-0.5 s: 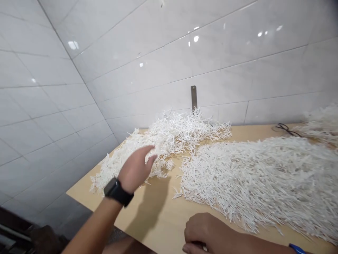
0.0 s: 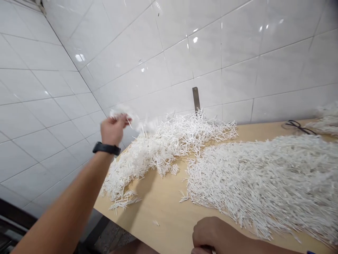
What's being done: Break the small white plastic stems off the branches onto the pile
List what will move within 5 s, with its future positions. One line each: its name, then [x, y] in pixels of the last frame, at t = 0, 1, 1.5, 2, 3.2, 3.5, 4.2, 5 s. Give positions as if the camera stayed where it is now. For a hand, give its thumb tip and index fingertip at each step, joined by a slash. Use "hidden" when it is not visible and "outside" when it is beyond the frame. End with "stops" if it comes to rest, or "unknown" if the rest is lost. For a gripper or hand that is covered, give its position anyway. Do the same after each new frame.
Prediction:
bunch of white plastic branches: [127, 120] hidden hidden hidden [158, 172] [157, 200] stops
small white plastic sprig: hidden hidden hidden hidden hidden [181, 209] [184, 211] [180, 217]
right hand: outside outside [192, 230]/[188, 200] outside/[165, 251] [192, 241]/[177, 221] [190, 227]/[180, 207] [188, 211]/[188, 218] [185, 222]/[182, 215]

